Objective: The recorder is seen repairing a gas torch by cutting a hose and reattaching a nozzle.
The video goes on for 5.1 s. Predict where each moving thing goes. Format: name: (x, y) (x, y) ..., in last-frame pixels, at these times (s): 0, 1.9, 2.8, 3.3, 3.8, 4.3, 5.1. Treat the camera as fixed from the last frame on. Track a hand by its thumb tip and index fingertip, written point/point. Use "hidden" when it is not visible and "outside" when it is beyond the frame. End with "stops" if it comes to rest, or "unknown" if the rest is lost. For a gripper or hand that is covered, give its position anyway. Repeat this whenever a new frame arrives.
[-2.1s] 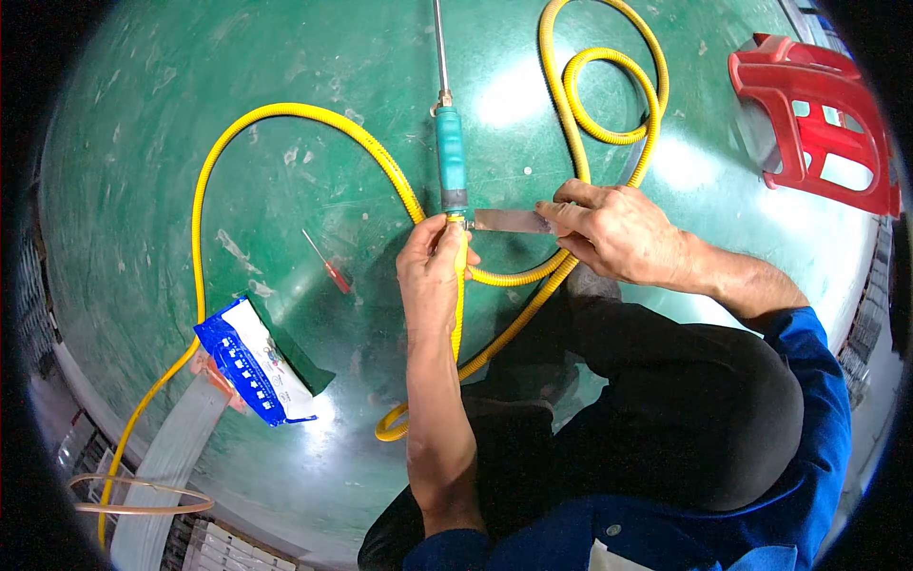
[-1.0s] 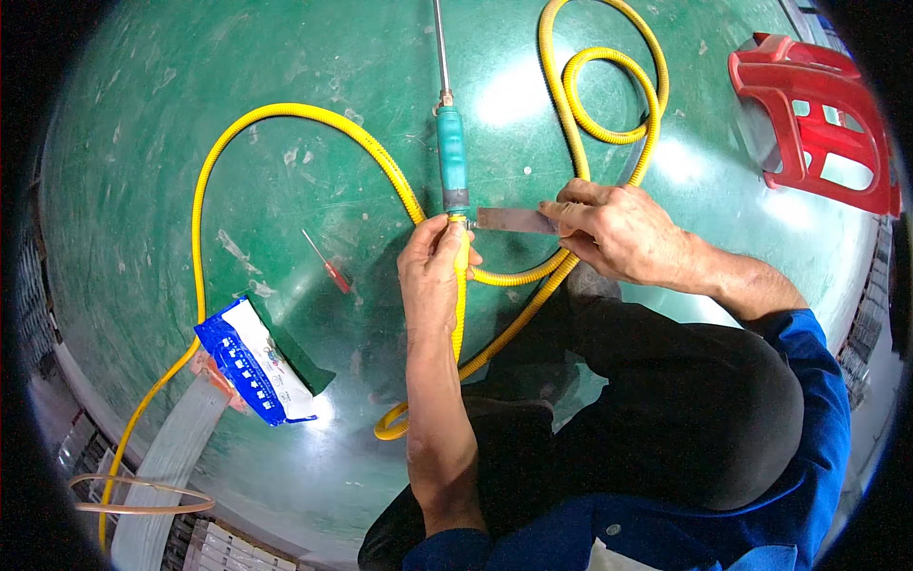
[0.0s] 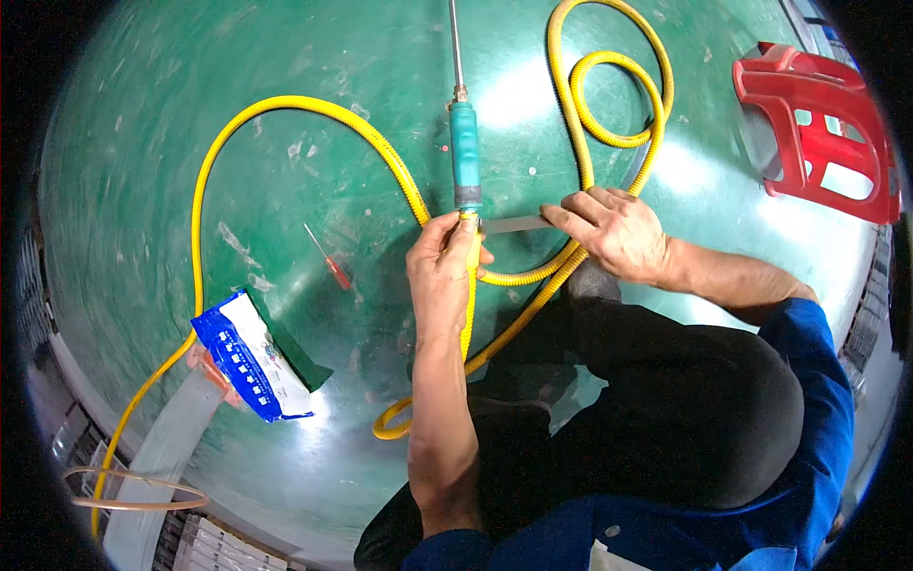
gas torch with teal handle: (464, 140) (500, 63) stops
yellow gas hose: (469, 307) (502, 341) (510, 367) (524, 343) (524, 422) (506, 427) (360, 370)
wooden-handled knife: (539, 221) (550, 194) (546, 206) stops
hose clamp with blue tab: (475, 223) (476, 253) (499, 263) (523, 333) (537, 385) (537, 404) (397, 259)
left hand: (464, 221)/(466, 217) (451, 266)/(468, 225) (461, 262)/(507, 264) (515, 346)/(510, 347) (520, 402)/(529, 421) (523, 436)/(502, 423) (377, 370)/(372, 360)
right hand: (575, 235)/(551, 211) (565, 203)/(566, 170) (522, 306)/(482, 241) (544, 362)/(534, 334) (549, 412)/(528, 396) (541, 414)/(541, 383) (392, 281)/(381, 259)

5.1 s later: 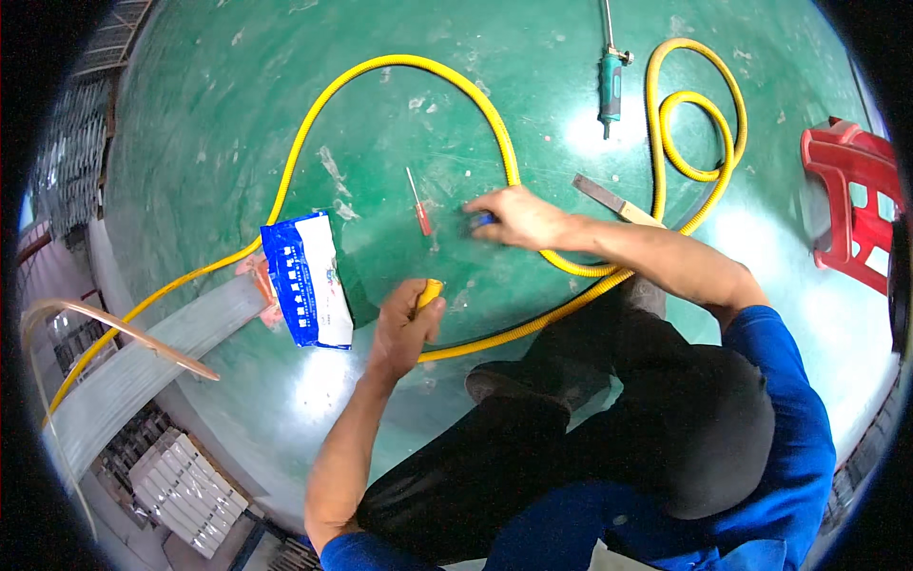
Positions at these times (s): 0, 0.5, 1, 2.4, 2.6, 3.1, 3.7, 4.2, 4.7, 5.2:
yellow gas hose: (428, 297) (433, 303) (404, 260) (393, 182) stops
hose clamp with blue tab: (485, 220) (452, 264) hidden hidden hidden hidden hidden hidden hidden hidden
left hand: (441, 304)/(439, 295) (463, 306)/(439, 291) (416, 258)/(402, 252) (328, 151)/(301, 168) outside unknown
right hand: (479, 233)/(473, 213) (556, 235)/(541, 211) (599, 238)/(591, 221) (869, 194)/(849, 199) unknown

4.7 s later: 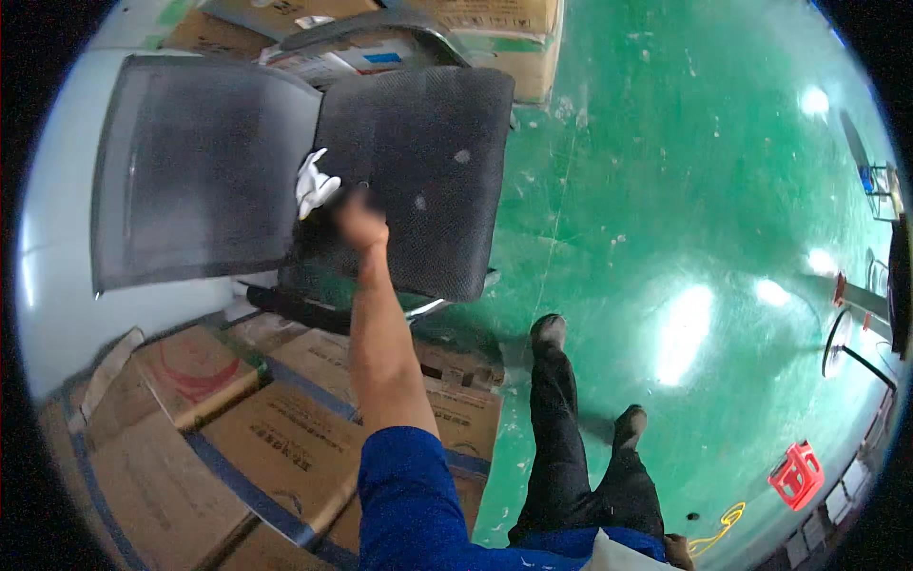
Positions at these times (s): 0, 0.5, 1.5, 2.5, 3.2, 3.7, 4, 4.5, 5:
silver metal hose clamp: hidden (380, 182) outside outside outside outside outside (736, 565) (735, 539)
left hand: (365, 209)/(357, 195) (386, 174)/(382, 175) outside outside outside outside outside (736, 565)/(734, 564) (732, 546)/(729, 545)
right hand: (660, 543)/(658, 540) (631, 546)/(627, 550) outside outside outside outside outside (735, 569)/(738, 564) (733, 542)/(735, 537)

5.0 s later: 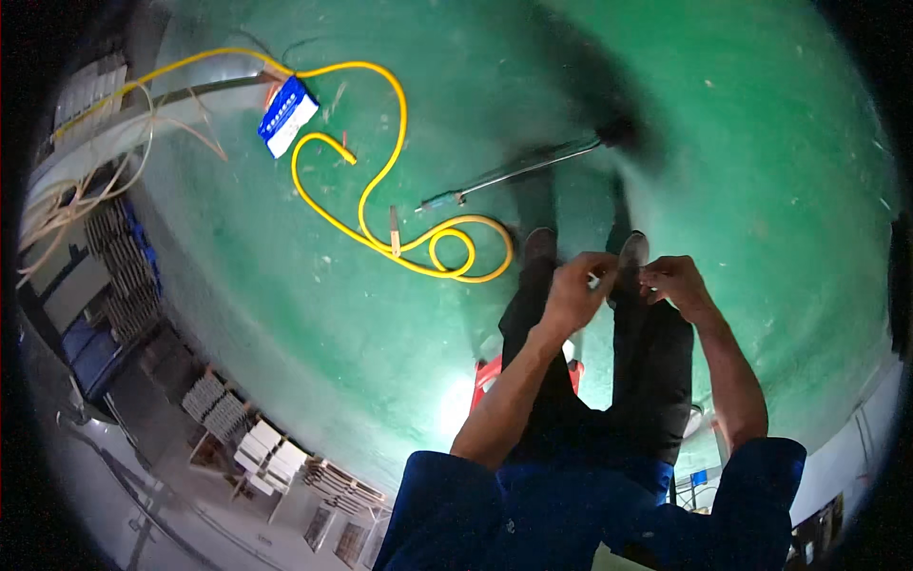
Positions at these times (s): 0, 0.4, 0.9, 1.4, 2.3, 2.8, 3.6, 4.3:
yellow gas hose: (328, 138) (328, 138) (328, 138) (326, 146) (307, 195) (541, 205) (575, 197) (568, 211)
silver metal hose clamp: (643, 281) (624, 238) (629, 184) (664, 184) (601, 186) (567, 175) (559, 177) (551, 194)
left hand: (611, 276)/(609, 260) (487, 302)/(482, 299) (437, 214)/(431, 209) (355, 165)/(346, 156) (256, 241)/(252, 233) (519, 203)/(526, 186) (546, 180)/(547, 177) (545, 192)/(542, 169)
right hand: (644, 275)/(642, 279) (623, 235)/(627, 238) (619, 196)/(619, 193) (664, 187)/(668, 186) (604, 192)/(604, 187) (571, 186)/(563, 168) (562, 187)/(557, 171) (556, 208)/(544, 187)

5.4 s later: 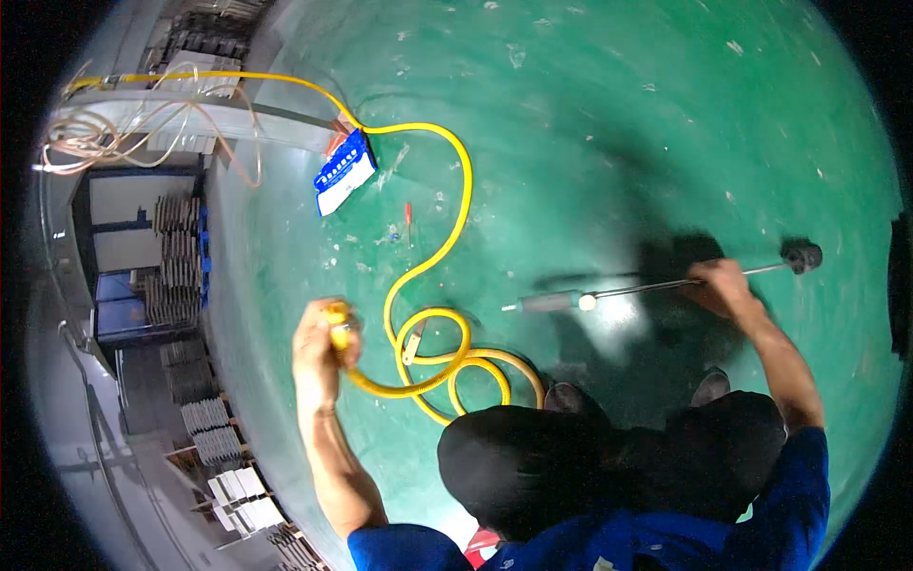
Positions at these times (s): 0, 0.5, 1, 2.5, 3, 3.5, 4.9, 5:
gas torch with teal handle: (562, 301) (579, 276) (603, 321) (639, 275) (637, 271) (636, 273) (537, 296) (543, 295)
yellow gas hose: (347, 360) (444, 337) (522, 367) (543, 345) (542, 340) (539, 342) (447, 367) (451, 368)
silver metal hose clamp: (340, 320) (458, 324) (525, 373) (578, 316) (578, 306) (578, 306) (489, 314) (494, 313)
left hand: (326, 312)/(351, 308) (445, 298)/(472, 315) (528, 354)/(521, 366) (585, 304)/(580, 313) (571, 303)/(575, 304) (570, 302)/(574, 312) (487, 317)/(489, 333) (492, 314)/(495, 329)
right hand: (682, 290)/(695, 283) (763, 267)/(777, 263) (806, 276)/(822, 263) (665, 283)/(659, 234) (664, 282)/(657, 243) (664, 283)/(658, 247) (518, 268)/(517, 262) (473, 240)/(459, 235)

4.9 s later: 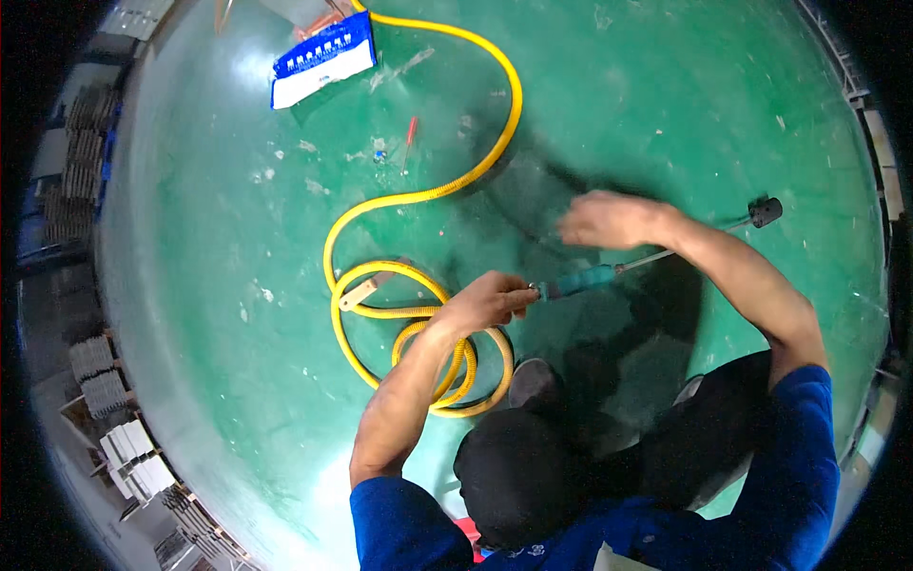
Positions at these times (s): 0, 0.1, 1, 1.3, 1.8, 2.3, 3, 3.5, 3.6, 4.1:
gas torch with teal handle: (588, 278) (587, 277) (621, 268) (643, 253) (690, 247) (721, 243) (727, 249) (719, 241) stops
yellow gas hose: (465, 350) (466, 351) (504, 352) (545, 298) (607, 294) (668, 302) (664, 311) (658, 305) stops
red-handled screwdriver: (409, 141) (409, 141) (497, 151) (670, 206) (698, 199) (729, 198) (729, 255) (724, 301) stops
silver metal hose clamp: (535, 290) (538, 289) (580, 280) (598, 266) (652, 258) (692, 261) stops
left hand: (537, 294)/(526, 312) (541, 291)/(531, 307) (576, 284)/(575, 296) (589, 264)/(594, 271) (644, 254)/(649, 249) (696, 244)/(685, 258) (693, 259)/(690, 275) (688, 253)/(686, 268) stops
right hand: (578, 242)/(567, 233) (527, 191)/(505, 178) (520, 164)/(515, 155) (682, 220)/(680, 214) (706, 218)/(706, 204) (732, 212)/(736, 201) (744, 230)/(751, 219) (727, 331)/(735, 307) (727, 332)/(735, 308) (727, 340)/(734, 311)

